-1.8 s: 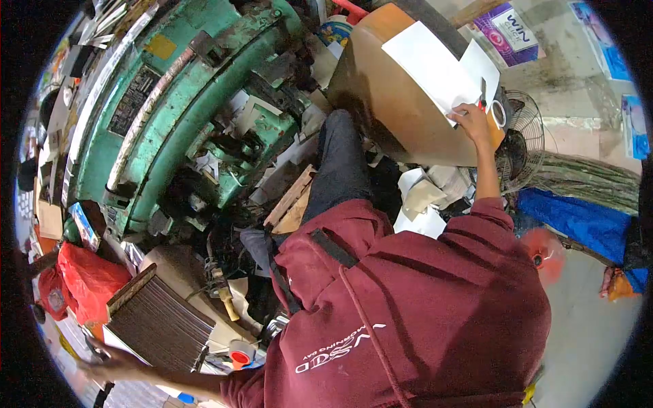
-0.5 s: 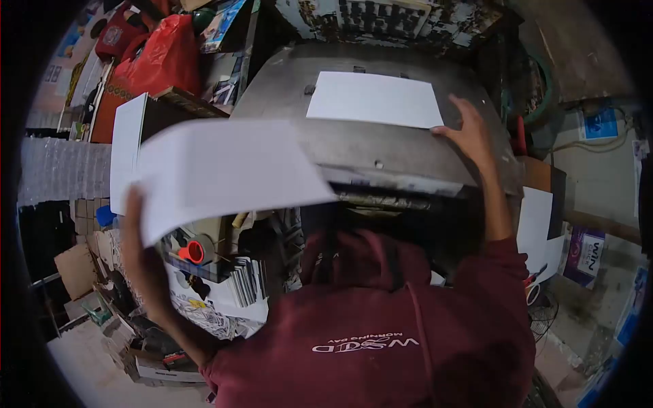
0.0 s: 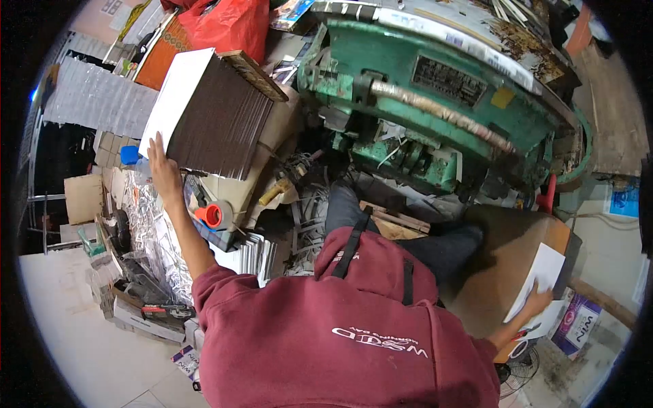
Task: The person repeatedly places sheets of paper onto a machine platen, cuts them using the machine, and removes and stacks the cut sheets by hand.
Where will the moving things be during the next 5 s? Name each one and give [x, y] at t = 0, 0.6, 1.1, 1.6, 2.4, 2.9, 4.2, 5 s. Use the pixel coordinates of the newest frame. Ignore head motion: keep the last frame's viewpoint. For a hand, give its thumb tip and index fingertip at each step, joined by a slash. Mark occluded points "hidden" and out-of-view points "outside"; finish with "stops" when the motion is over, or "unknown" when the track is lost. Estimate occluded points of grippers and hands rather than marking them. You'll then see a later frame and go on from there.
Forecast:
white paper sheet: [178, 98] [195, 101] [195, 101] [195, 101] [195, 101] hidden hidden hidden
white paper sheet: hidden hidden hidden [448, 136] [144, 111] [166, 97] [181, 101] [181, 101]
white paper sheet: [538, 280] [540, 284] [542, 284] [593, 262] [448, 74] hidden [452, 135] [150, 83]
white paper sheet: hidden hidden hidden [552, 282] [552, 282] [552, 282] [565, 186] hidden
left hand: [163, 160]/[155, 133] [170, 147]/[159, 132] [279, 75]/[252, 43] [398, 146]/[402, 114] [136, 177]/[118, 153] [162, 154]/[152, 132] [413, 159]/[407, 120] [140, 153]/[129, 118]
right hand: [537, 277]/[551, 286] [509, 315]/[519, 316] [514, 316]/[517, 318] [572, 305]/[577, 297] [505, 94]/[504, 100] [548, 144]/[552, 129] [561, 257]/[566, 241] [533, 125]/[543, 101]

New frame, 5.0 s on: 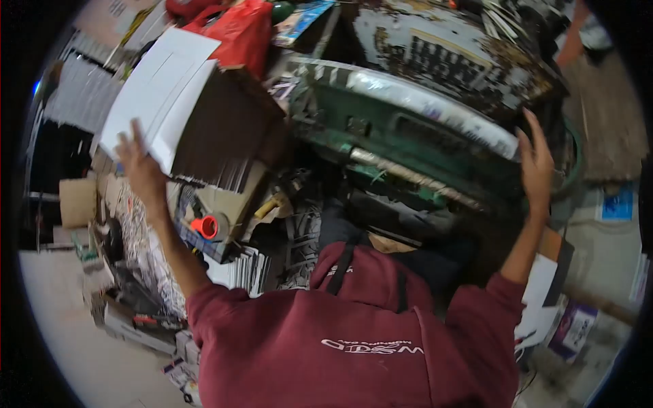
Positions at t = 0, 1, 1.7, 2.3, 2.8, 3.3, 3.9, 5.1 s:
white paper sheet: [158, 90] [180, 110] [180, 110] [180, 110] hidden hidden hidden hidden
white paper sheet: hidden hidden [439, 129] [343, 189] [177, 111] [180, 107] [180, 107] hidden
white paper sheet: [539, 286] [529, 292] [573, 271] [423, 134] hidden hidden hidden [189, 101]
white paper sheet: hidden hidden [535, 286] [535, 286] [535, 286] [531, 283] [534, 287] [472, 122]
left hand: [144, 158]/[135, 122] [264, 113]/[232, 87] [405, 116]/[400, 82] [255, 212]/[283, 176] [166, 159]/[154, 140] [181, 141]/[162, 135] [174, 140]/[155, 135] [172, 98]/[155, 83]
right hand: [519, 136]/[529, 114] [513, 317]/[517, 315] [554, 318]/[559, 313] [455, 174]/[458, 157] [519, 290]/[532, 298] [507, 315]/[519, 314] [512, 320]/[517, 317] [505, 162]/[517, 142]

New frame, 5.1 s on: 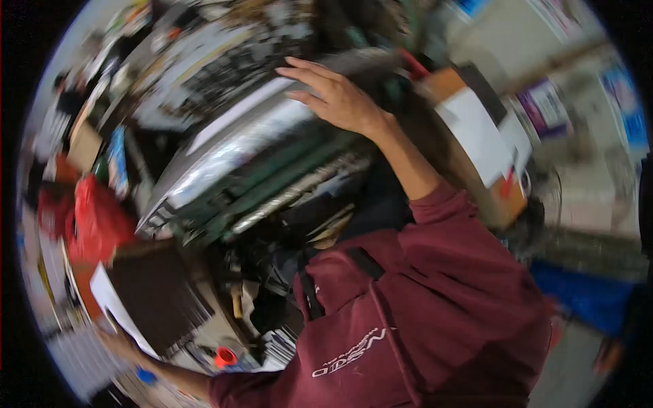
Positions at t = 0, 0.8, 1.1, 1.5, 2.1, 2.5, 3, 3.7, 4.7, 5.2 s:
white paper sheet: [240, 112] hidden hidden hidden [294, 218] [119, 313] [114, 321] [114, 318] [114, 318] hidden
white paper sheet: [473, 133] [475, 130] [476, 131] [485, 123] [309, 150] [241, 136] hidden hidden [295, 224] [105, 329]
white paper sheet: hidden hidden hidden [466, 133] [466, 133] [466, 133] [466, 133] [465, 138] [261, 164] [216, 132]
left hand: [109, 315]/[92, 319] [126, 284]/[108, 281] [108, 274]/[90, 272] [121, 182]/[101, 161] [289, 266]/[262, 228] [158, 376]/[126, 347] [142, 340]/[124, 339] [132, 323]/[119, 335] [272, 277]/[255, 242] [134, 358]/[111, 346]
right hand: [300, 98]/[291, 72] [482, 181]/[491, 174] [484, 180]/[491, 175] [509, 169]/[511, 168] [400, 122]/[393, 122] [299, 104]/[299, 76] [455, 123]/[474, 113] [484, 167]/[485, 162] [331, 148]/[323, 146] [336, 81]/[331, 55]

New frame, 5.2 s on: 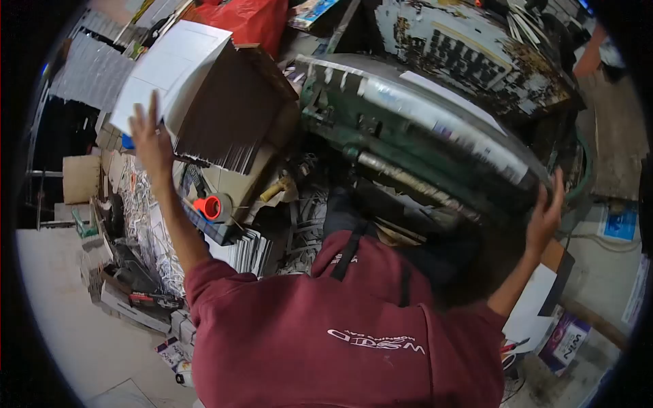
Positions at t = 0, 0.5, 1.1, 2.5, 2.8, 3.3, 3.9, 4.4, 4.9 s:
white paper sheet: [171, 76] [190, 92] [190, 92] [190, 92] hidden hidden hidden hidden hidden
white paper sheet: [449, 99] hidden hidden [149, 82] [185, 83] stops
white paper sheet: [533, 296] [530, 295] [526, 297] [583, 289] [577, 281] [531, 280] [507, 118] [488, 159] [449, 141]
left hand: [157, 125]/[156, 93] [189, 115]/[164, 109] [326, 86]/[323, 54] [138, 145]/[137, 101] [175, 124]/[166, 106] [187, 109]/[160, 116] [446, 163]/[470, 140] [431, 151]/[464, 141] [396, 173]/[391, 126]
right hand: [542, 187]/[555, 171] [504, 318]/[514, 322] [509, 322]/[509, 323] unknown

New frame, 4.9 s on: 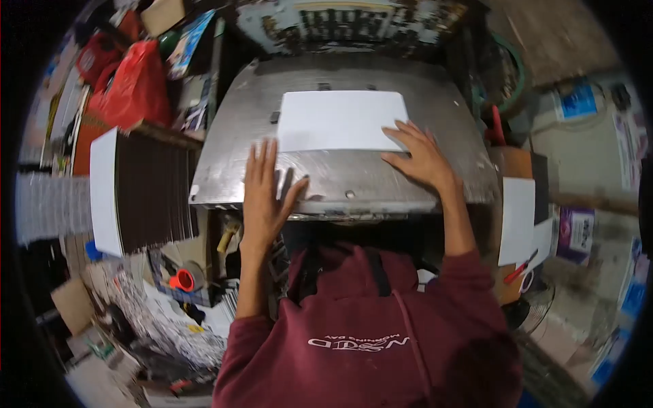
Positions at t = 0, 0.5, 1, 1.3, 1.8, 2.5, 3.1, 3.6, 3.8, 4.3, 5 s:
white paper sheet: [343, 120] hidden hidden hidden hidden [269, 226] [89, 213] stops
white paper sheet: [517, 219] [517, 219] [518, 214] [517, 215] [541, 221] [335, 129] hidden hidden hidden hidden [300, 215]
white paper sheet: hidden hidden hidden hidden [517, 216] [517, 216] [517, 216] [513, 221] [514, 220] [555, 221] [337, 133]
left hand: [303, 181]/[273, 141] [291, 151]/[270, 121] [343, 150]/[337, 115] [347, 152]/[341, 116] [342, 108]/[343, 70] [209, 249]/[224, 212] [114, 233]/[99, 218] [123, 209]/[100, 216] [146, 175]/[122, 173] [295, 42]/[270, 5] [247, 246]/[256, 212]
right hand: [397, 148]/[396, 124] [507, 220]/[528, 219] [502, 256]/[512, 254] [505, 256]/[511, 253] [538, 261]/[539, 260] [399, 143]/[398, 132] [507, 204]/[528, 207] [504, 257]/[508, 256] [507, 256]/[507, 255] [558, 261]/[558, 260] [402, 151]/[400, 144]

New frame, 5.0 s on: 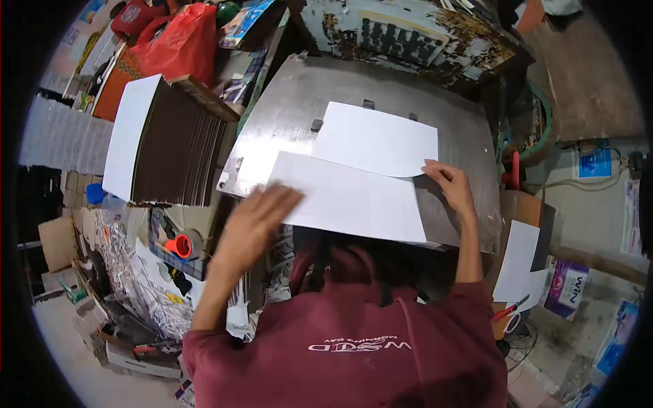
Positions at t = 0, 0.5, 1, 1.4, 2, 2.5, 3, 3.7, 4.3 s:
white paper sheet: [352, 199] [99, 129] [129, 132] [137, 130] [137, 130] [137, 130] [137, 130] hidden hidden
white paper sheet: [377, 140] [388, 83] hidden hidden hidden [379, 184] [111, 102] [131, 130] [131, 130]
white paper sheet: [516, 261] [516, 261] [516, 256] [516, 261] [527, 261] [448, 167] [391, 99] hidden hidden
white paper sheet: hidden hidden hidden hidden [529, 257] [529, 257] [529, 257] [517, 256] [516, 260]
left hand: [273, 222]/[293, 192] [113, 182]/[105, 156] [133, 173]/[117, 164] [166, 133]/[130, 128] [354, 64]/[336, 20] [343, 225]/[350, 182] [89, 208]/[79, 160] [132, 172]/[118, 165] [142, 142]/[108, 146]
right hand: [433, 171]/[432, 165] [517, 184]/[540, 178] [491, 289]/[505, 292] [501, 294]/[503, 293] [517, 299]/[514, 298] [507, 203]/[504, 198] [464, 135]/[489, 111] [492, 283]/[507, 291] [504, 291]/[503, 292]

